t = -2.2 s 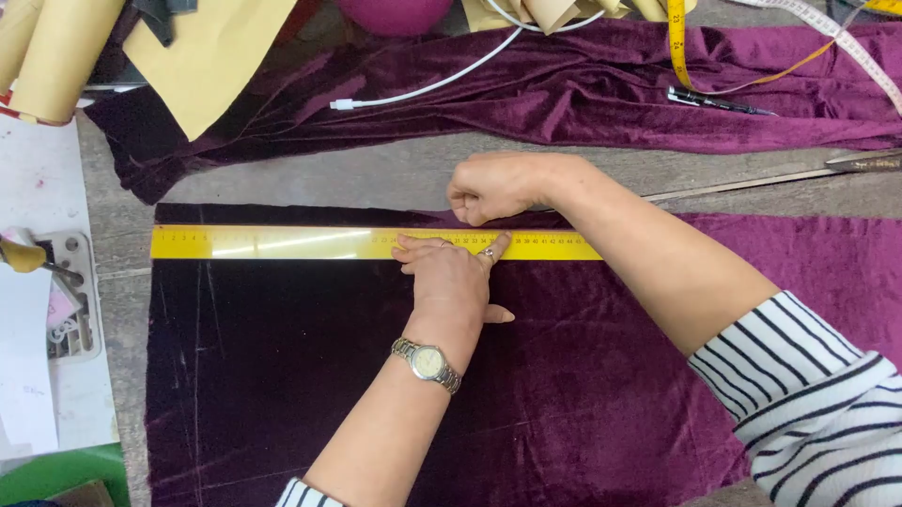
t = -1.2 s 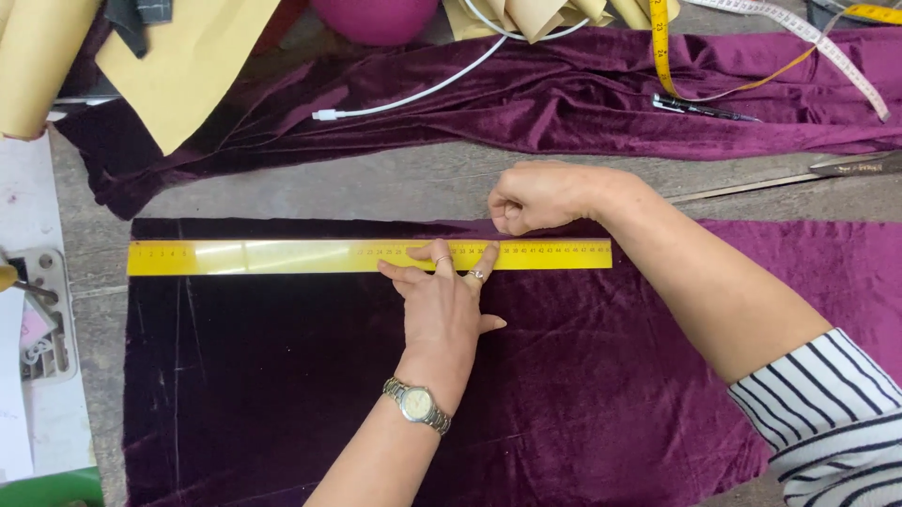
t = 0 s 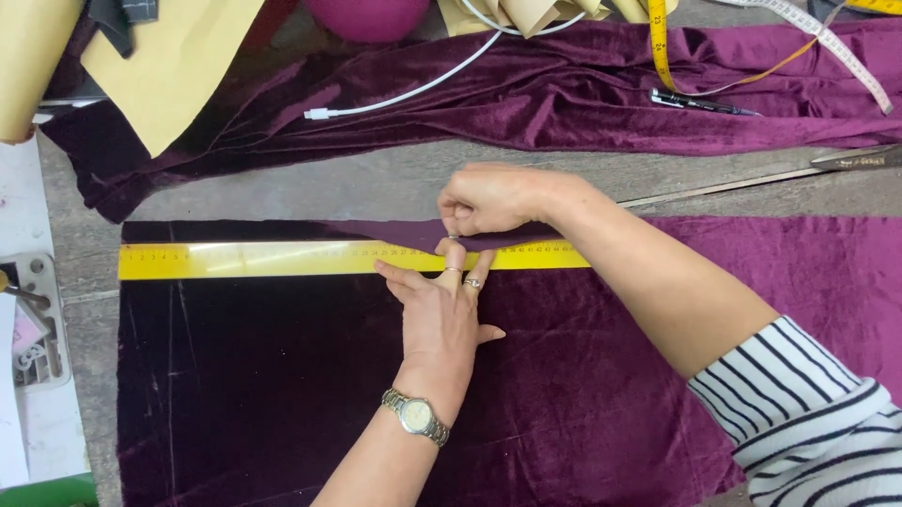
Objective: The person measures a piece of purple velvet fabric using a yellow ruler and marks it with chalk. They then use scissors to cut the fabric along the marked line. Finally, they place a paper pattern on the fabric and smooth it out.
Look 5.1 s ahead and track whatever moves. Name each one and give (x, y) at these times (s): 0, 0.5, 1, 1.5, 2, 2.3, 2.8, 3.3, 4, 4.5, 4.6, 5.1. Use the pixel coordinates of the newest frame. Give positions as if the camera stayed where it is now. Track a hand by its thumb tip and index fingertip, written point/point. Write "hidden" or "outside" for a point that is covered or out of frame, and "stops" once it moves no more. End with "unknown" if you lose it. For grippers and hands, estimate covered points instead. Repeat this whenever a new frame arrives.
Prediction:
cut purple velvet panel: (516, 366) (515, 366) (516, 367) (518, 371) (543, 371) (543, 371) (543, 371) (543, 371) (551, 372) (546, 375) (543, 375) (538, 374)
small white chalk piece: (454, 237) (464, 236) (474, 236) (520, 235) hidden hidden hidden hidden (543, 230) hidden hidden hidden
left hand: (497, 337)/(486, 251) (500, 342)/(487, 253) (501, 341)/(488, 252) (498, 336)/(488, 248) (520, 329)/(489, 248) (544, 332)/(502, 247) (568, 339)/(553, 254) (570, 339)/(555, 253) (563, 343)/(555, 253) (560, 343)/(559, 251) stops
right hand: (454, 232)/(461, 233) (455, 229)/(459, 234) (476, 232)/(481, 233) (520, 228)/(525, 235) (523, 225)/(528, 232) (523, 225)/(529, 232) (542, 225)/(543, 232) (550, 228)/(554, 234) (548, 227)/(545, 229) (556, 227)/(558, 230) (569, 226)/(570, 231) (626, 229)/(629, 230)

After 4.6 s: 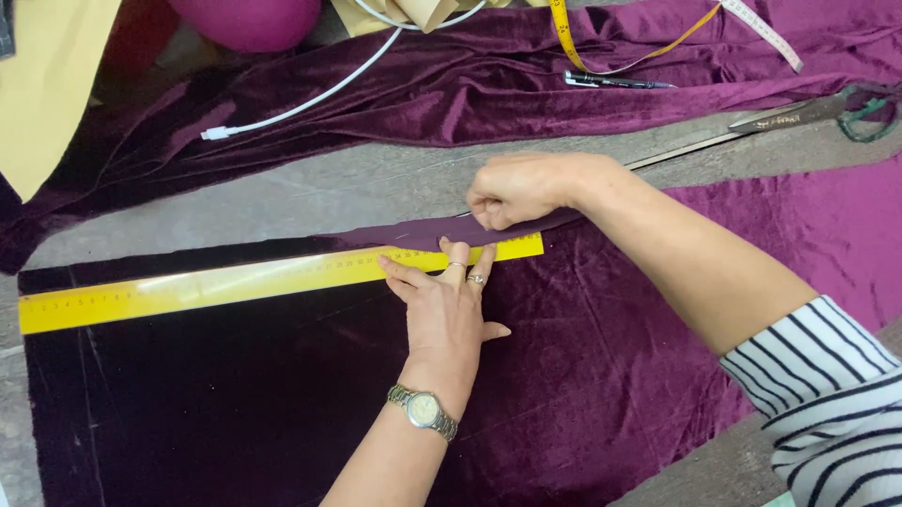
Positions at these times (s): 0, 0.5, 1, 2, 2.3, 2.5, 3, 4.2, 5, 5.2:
yellow ruler: (287, 277) (287, 277) (289, 289) (280, 297) (407, 311) (497, 234) (533, 152) (556, 149) stops
cut purple velvet panel: (493, 372) (492, 370) (499, 354) (517, 332) (517, 332) (517, 332) (528, 335) (524, 336) (528, 341) (532, 341)
small white chalk piece: hidden hidden (613, 301) (623, 310) (633, 248) (638, 213) (648, 145) stops
left hand: (500, 339)/(487, 248) (497, 338)/(486, 250) (487, 332)/(483, 258) (402, 281)/(403, 263) (540, 285)/(532, 267) (544, 285)/(535, 263) (496, 253)/(493, 241) (481, 234)/(485, 229) (489, 233)/(493, 228) (490, 235)/(494, 229)
right hand: (493, 222)/(496, 226) (551, 217)/(555, 218) (621, 305)/(616, 297) (640, 322)/(640, 322) (617, 287)/(621, 288) (645, 185)/(642, 181) (661, 133)/(655, 129) (697, 234)/(688, 234) (686, 240)/(675, 239) (683, 240)/(672, 237)

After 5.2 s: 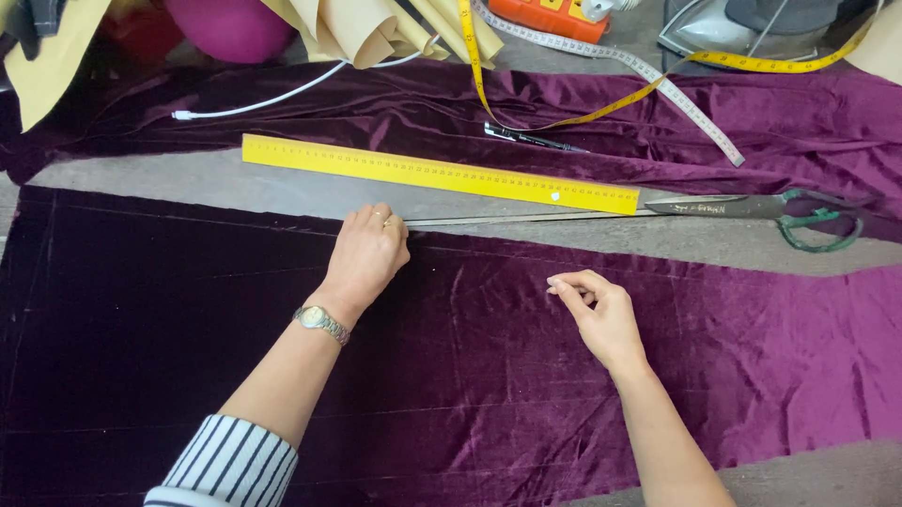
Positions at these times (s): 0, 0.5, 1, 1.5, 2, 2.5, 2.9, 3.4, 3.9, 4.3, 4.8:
cut purple velvet panel: (437, 359) (435, 369) (436, 363) (435, 362) (431, 359) (435, 367) (426, 365) (433, 352) (437, 300) stops
left hand: (394, 242)/(397, 237) (389, 265)/(392, 264) (421, 248)/(416, 238) (426, 243)/(423, 241) (426, 245)/(422, 242) (424, 267)/(420, 266) (426, 271)/(422, 268) (428, 263)/(430, 250) (416, 341)/(402, 290) (419, 397)/(406, 345) (494, 402)/(490, 351)
right hand: (558, 288)/(548, 282) (556, 287)/(546, 281) (556, 285)/(546, 279) (555, 285)/(546, 279) (556, 285)/(547, 278) (556, 283)/(547, 279) (556, 283)/(548, 280) (557, 280)/(550, 280) (688, 333)/(674, 330) (755, 437)/(738, 428) (855, 456)/(832, 443)

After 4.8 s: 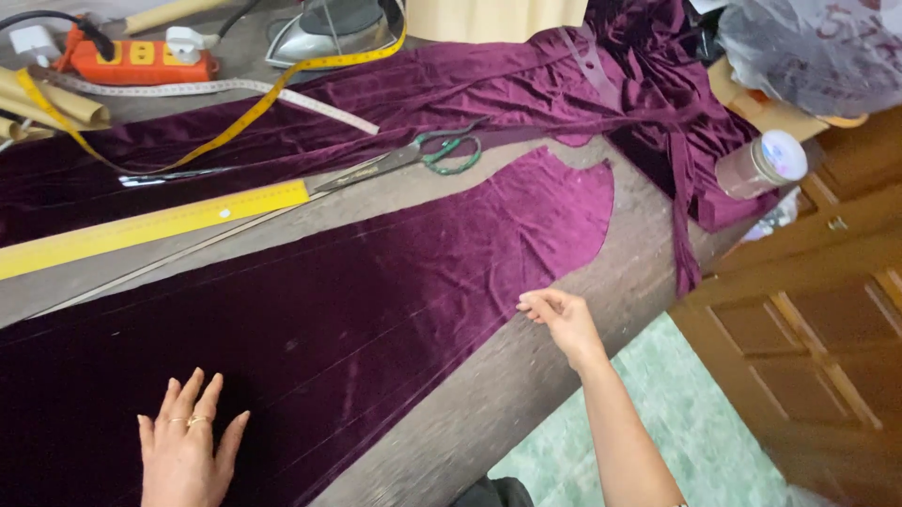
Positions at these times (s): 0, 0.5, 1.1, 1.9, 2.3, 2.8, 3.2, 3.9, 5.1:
cut purple velvet panel: (254, 366) (254, 366) (254, 366) (294, 356) (279, 360) (286, 355) (248, 377) outside outside
left hand: (246, 423)/(217, 378) (409, 314)/(388, 283) (407, 313)/(387, 283) (415, 307)/(398, 284) (429, 303)/(418, 283) (414, 271)/(410, 273) (423, 276)/(406, 269) outside outside
right hand: (529, 297)/(520, 298) (637, 176)/(633, 178) (617, 163)/(614, 164) (592, 176)/(600, 172) (569, 180)/(573, 179) (460, 264)/(442, 257) (520, 216)/(517, 211) (401, 290)/(403, 288) (233, 444)/(262, 442)

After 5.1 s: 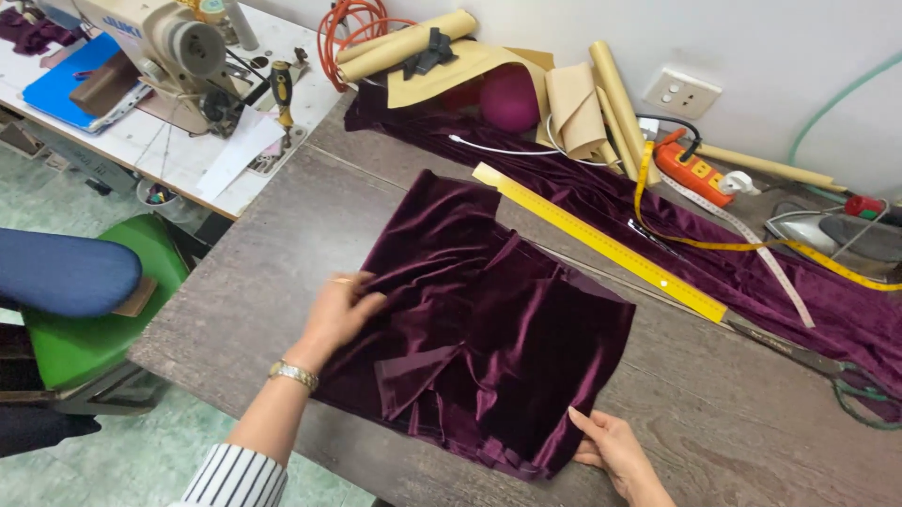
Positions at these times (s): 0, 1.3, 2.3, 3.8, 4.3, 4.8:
cut purple velvet panel: (472, 331) (464, 338) (450, 312) (490, 347) (514, 343) (465, 342)
left hand: (382, 298)/(375, 278) (435, 361)/(441, 337) (427, 269)/(439, 248) (438, 297)/(420, 270) (535, 387)/(533, 357) (458, 346)/(429, 310)
right hand: (568, 410)/(582, 429) (500, 358)/(494, 348) (458, 277)/(461, 250) (615, 378)/(600, 395) (548, 346)/(536, 362) (485, 325)/(479, 340)

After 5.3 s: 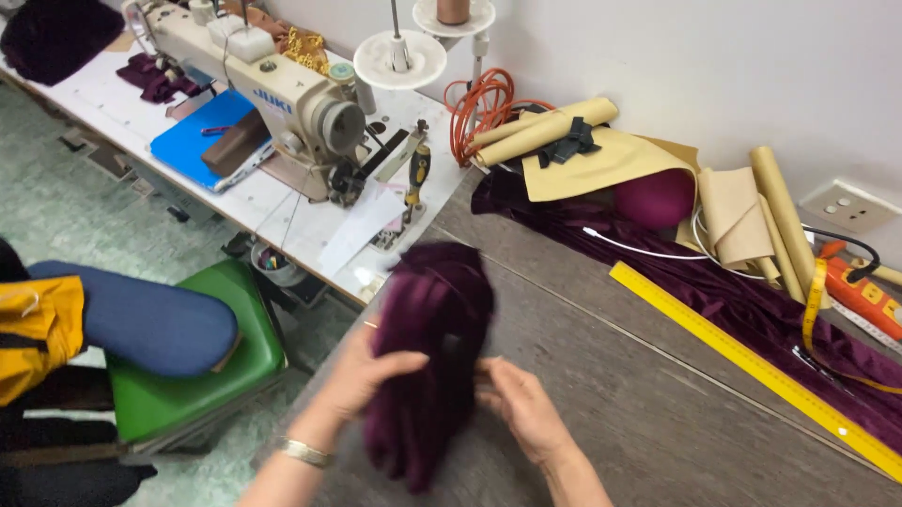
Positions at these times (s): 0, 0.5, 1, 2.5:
cut purple velvet panel: (427, 359) (340, 238) (393, 212) hidden
black pen: (827, 373) (827, 373) (827, 373) (885, 326)
left hand: (424, 359)/(414, 294) (340, 235)/(336, 216) (391, 269)/(390, 239) (521, 353)/(510, 364)
right hand: (493, 368)/(469, 368) (567, 410)/(548, 413) (730, 415)/(720, 414) (887, 343)/(892, 336)

